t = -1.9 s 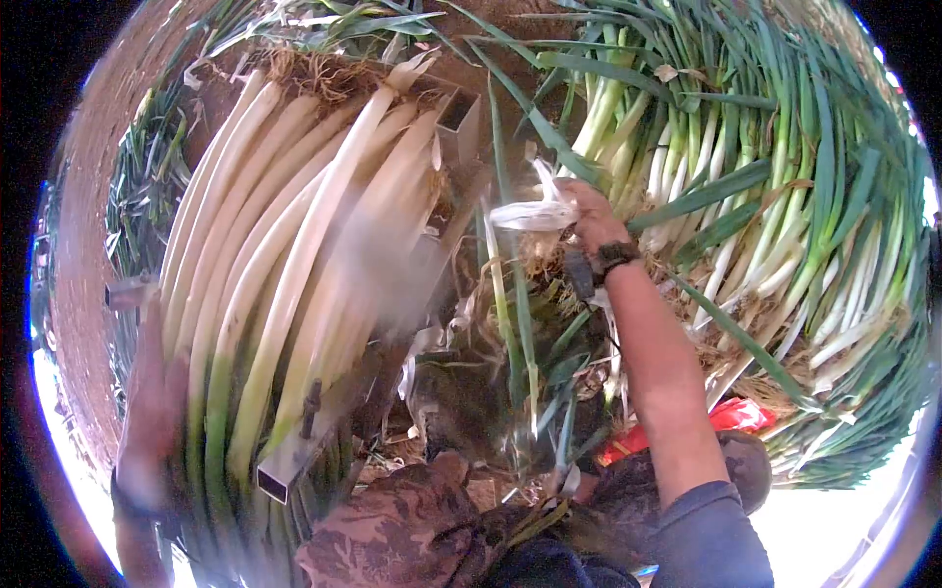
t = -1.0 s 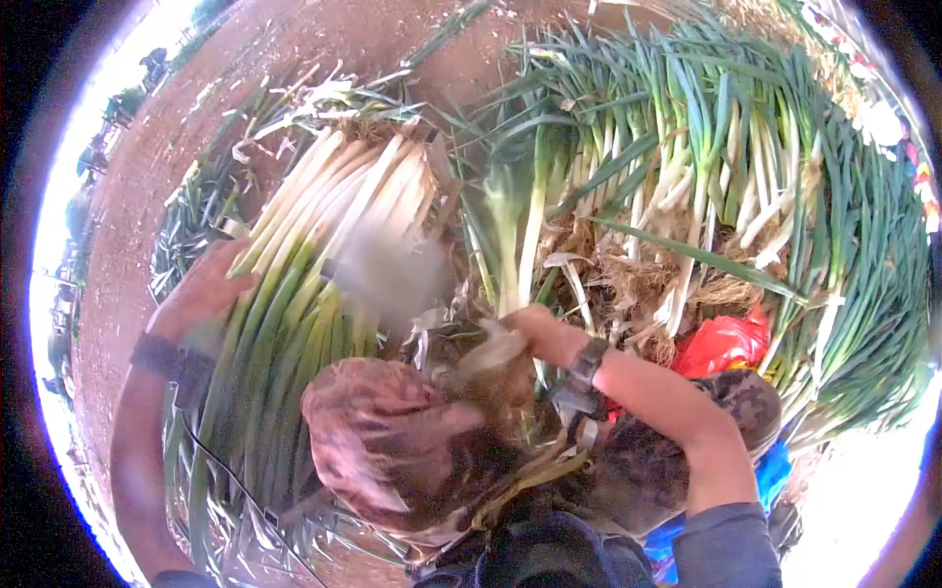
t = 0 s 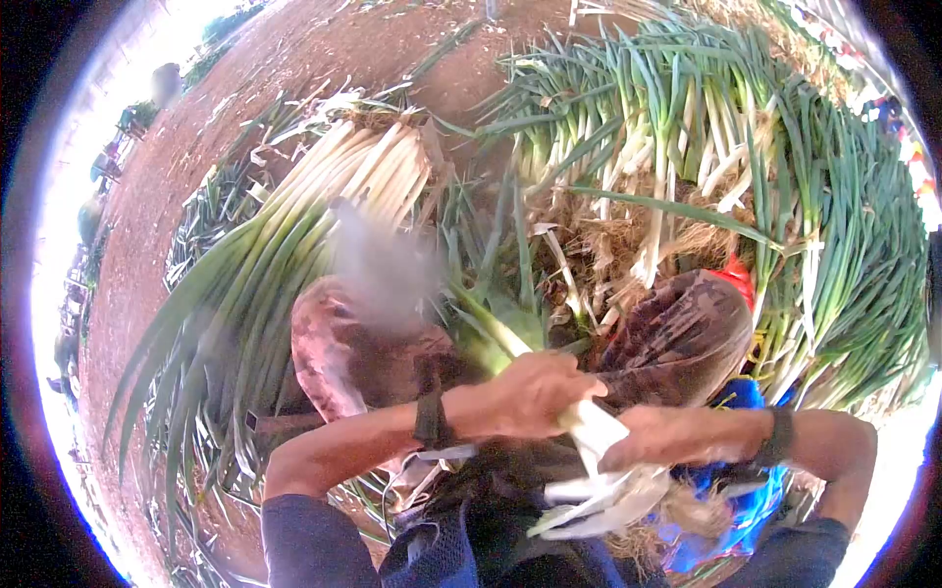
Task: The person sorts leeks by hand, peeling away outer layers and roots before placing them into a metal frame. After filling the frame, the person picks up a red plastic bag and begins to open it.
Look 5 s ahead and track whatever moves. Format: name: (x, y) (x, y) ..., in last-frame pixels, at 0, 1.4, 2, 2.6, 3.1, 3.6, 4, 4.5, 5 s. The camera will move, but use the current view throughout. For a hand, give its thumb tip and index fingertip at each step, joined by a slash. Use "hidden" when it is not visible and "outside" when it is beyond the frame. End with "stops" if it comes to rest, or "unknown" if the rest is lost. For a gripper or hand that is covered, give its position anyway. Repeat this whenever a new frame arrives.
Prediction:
bunch of leeks: (533, 367) (550, 225) (532, 236) (524, 263) (532, 266) (541, 259) (550, 288) (553, 289) (547, 213)
left hand: (567, 424)/(600, 385) (572, 259)/(557, 204) (544, 293)/(546, 260) (522, 335)/(543, 301) (556, 299)/(547, 291) (562, 293)/(546, 275) (553, 333)/(565, 301) (552, 342)/(562, 313) (598, 215)/(580, 177)
right hand: (606, 458)/(610, 471) (565, 89)/outside (697, 88)/(686, 60) (594, 205)/(571, 198) (718, 45)/(691, 27) (565, 166)/(568, 164) (655, 134)/(643, 116) (703, 80)/(688, 58) (550, 107)/(497, 74)

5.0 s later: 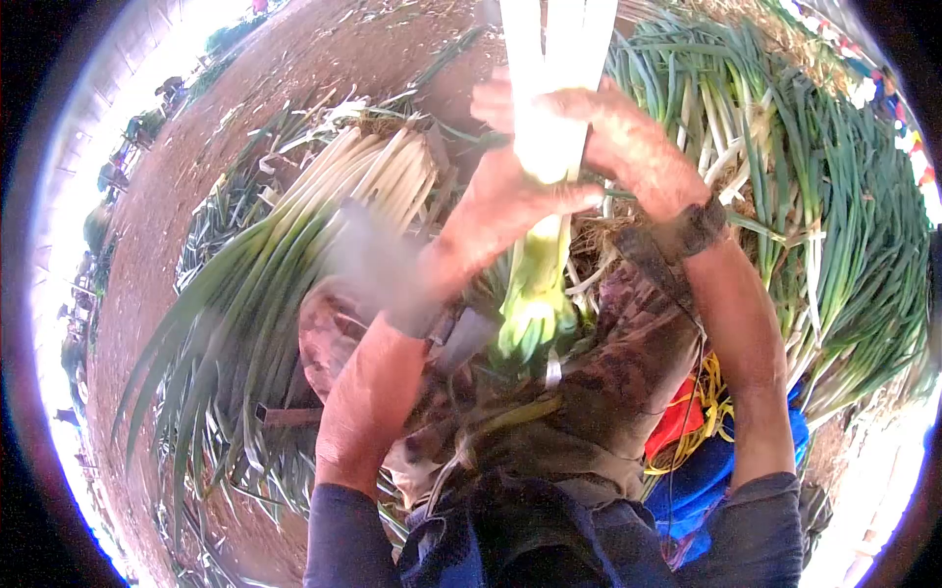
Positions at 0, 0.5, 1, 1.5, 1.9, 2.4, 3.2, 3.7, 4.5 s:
bunch of leeks: (545, 198) (555, 206) (520, 219) (496, 201) (530, 220) (545, 226) (437, 182) (135, 178) hidden
left hand: (592, 198)/(576, 167) (475, 119)/(488, 112) (528, 151)/(537, 140) (487, 138)/(503, 143) (537, 159)/(541, 147) (560, 264)/(573, 202) (439, 67)/(421, 82) unknown
right hand: (541, 98)/(494, 74) (570, 45)/(553, 13) (522, 69)/(496, 74) (602, 19)/(544, 9) (540, 90)/(508, 80) (600, 94)/(517, 63) (577, 132)/(546, 94) (448, 155)/(428, 106) (485, 213)/(468, 191)

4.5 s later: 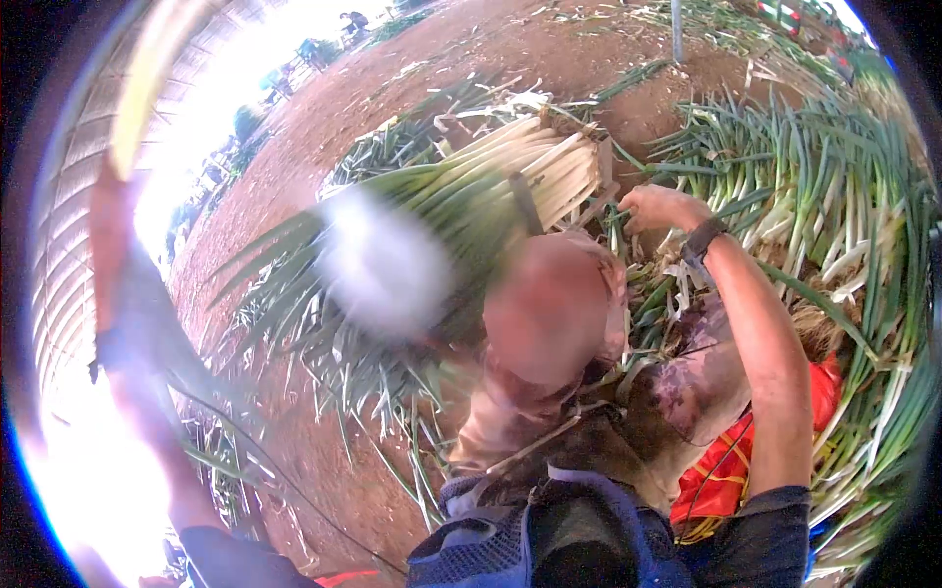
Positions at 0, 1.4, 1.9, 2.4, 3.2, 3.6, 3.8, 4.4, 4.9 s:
bunch of leeks: (130, 147) (522, 173) (518, 182) (513, 189) stops
left hand: (225, 171)/(209, 160) (529, 171)/(504, 150) (482, 204)/(491, 169) (465, 219)/(478, 179) (470, 229)/(479, 194) (469, 231)/(478, 195) (469, 231)/(480, 192) (471, 228)/(483, 184) (471, 232)/(486, 183)
right hand: (630, 228)/(621, 204) (569, 156)/(568, 163) (550, 141)/(560, 135) (580, 123)/(590, 115) (563, 138)/(565, 131) (612, 101)/(616, 101) (586, 104)/(599, 108) (543, 154)/(546, 133) (617, 133)/(614, 134)

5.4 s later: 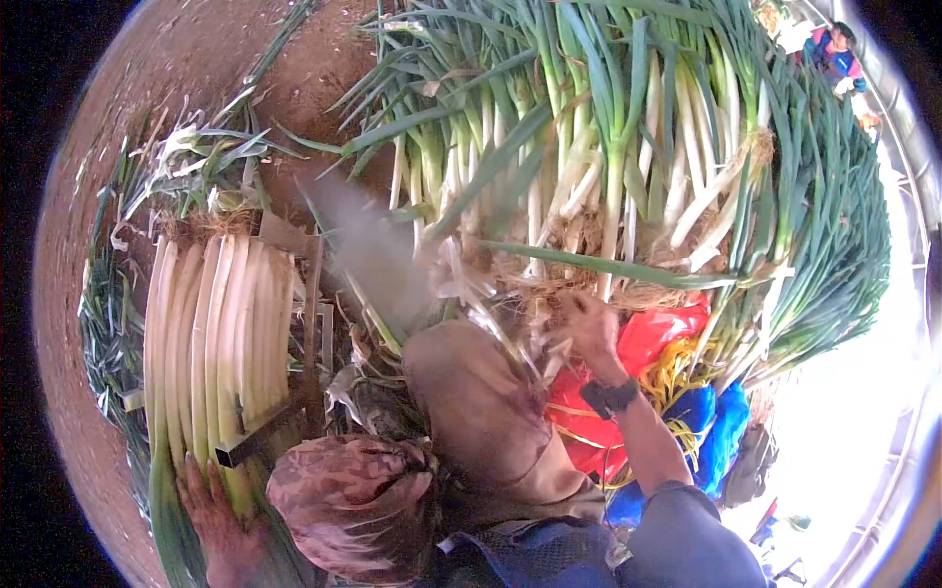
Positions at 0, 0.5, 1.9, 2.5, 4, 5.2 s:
pair of leeks: hidden (587, 201) (620, 57) (554, 147) (512, 562) outside
left hand: (249, 510)/(205, 459) (251, 509)/(206, 460) (249, 507)/(202, 459) (244, 504)/(199, 460) (528, 493)/(530, 499) outside
right hand: (559, 296)/(564, 290) (565, 363)/(574, 352) (698, 167)/(701, 163) (665, 238)/(670, 222) outside unknown

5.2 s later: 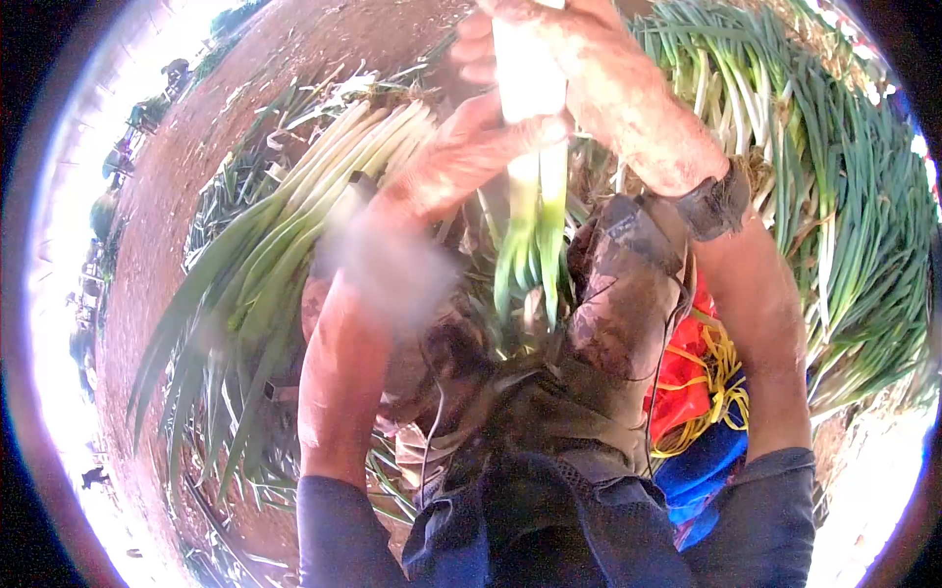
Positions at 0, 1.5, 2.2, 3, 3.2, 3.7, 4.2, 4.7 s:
pair of leeks: (536, 162) hidden (307, 181) (299, 211) (283, 235) (283, 213) (304, 188) (304, 188)
right hand: outside/(467, 10) outside (392, 93)/(395, 89) (354, 156)/(349, 132) (358, 156)/(346, 134) (352, 154)/(348, 129) (347, 160)/(333, 123) (347, 160)/(337, 134)

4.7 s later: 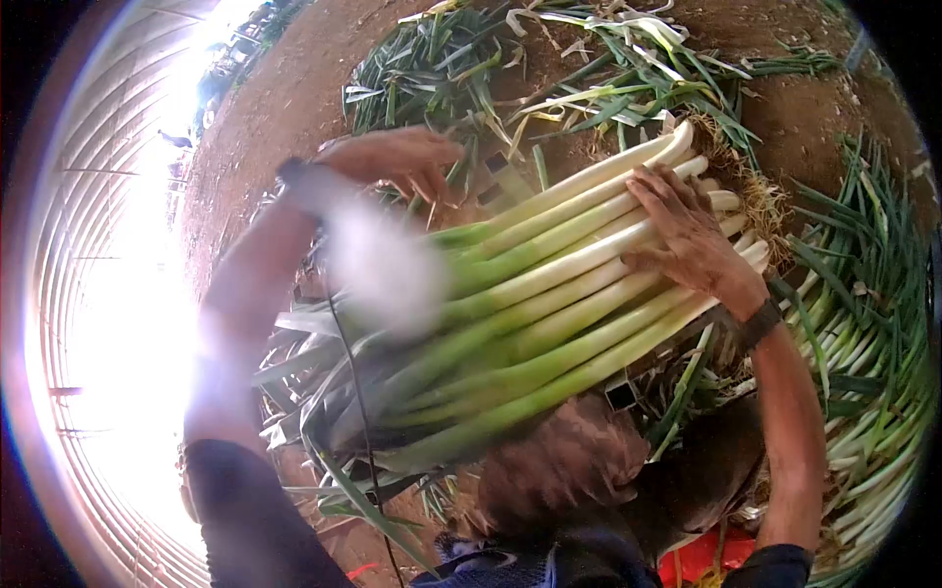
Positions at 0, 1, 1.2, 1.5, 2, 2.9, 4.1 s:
metal clamp lever: hidden (426, 103) (378, 103) (579, 382) (566, 365) (531, 321) (548, 349)
left hand: (463, 150)/(456, 161) (449, 128)/(457, 123) (310, 70)/(307, 38) (607, 519)/(652, 499) (613, 474)/(623, 462) (614, 480)/(613, 471) (635, 460)/(649, 441)
right hand: (628, 260)/(638, 177) (627, 249)/(638, 176) (628, 250)/(636, 177) (630, 253)/(642, 177) (669, 325)/(678, 270) (681, 320)/(629, 294) (796, 330)/(746, 304)

